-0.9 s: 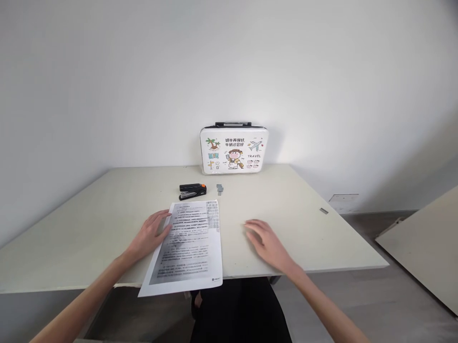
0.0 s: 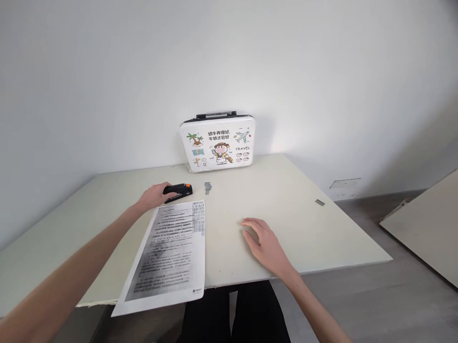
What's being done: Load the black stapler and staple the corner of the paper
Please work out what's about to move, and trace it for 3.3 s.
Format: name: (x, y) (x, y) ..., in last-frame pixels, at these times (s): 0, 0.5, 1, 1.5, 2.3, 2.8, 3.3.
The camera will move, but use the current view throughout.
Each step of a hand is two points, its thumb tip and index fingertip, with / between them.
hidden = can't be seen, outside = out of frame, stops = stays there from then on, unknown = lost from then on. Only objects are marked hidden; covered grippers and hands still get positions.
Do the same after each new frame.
black stapler with orange button: (177, 191) (200, 199) (257, 237) stops
left hand: (177, 193)/(173, 191) (195, 204)/(193, 196) (252, 244)/(251, 234) (228, 254)/(228, 239) (233, 246)/(232, 244) (207, 201)/(207, 199) (212, 195)/(210, 196)
right hand: (247, 233)/(240, 226) (249, 228)/(244, 226) (268, 224)/(262, 227) (271, 225)/(263, 226) (269, 226)/(260, 226) stops

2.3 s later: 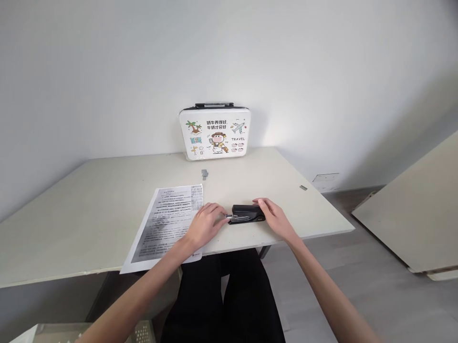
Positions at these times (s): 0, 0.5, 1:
left hand: (229, 219)/(228, 218) (205, 184)/(204, 183) (209, 179)/(207, 181)

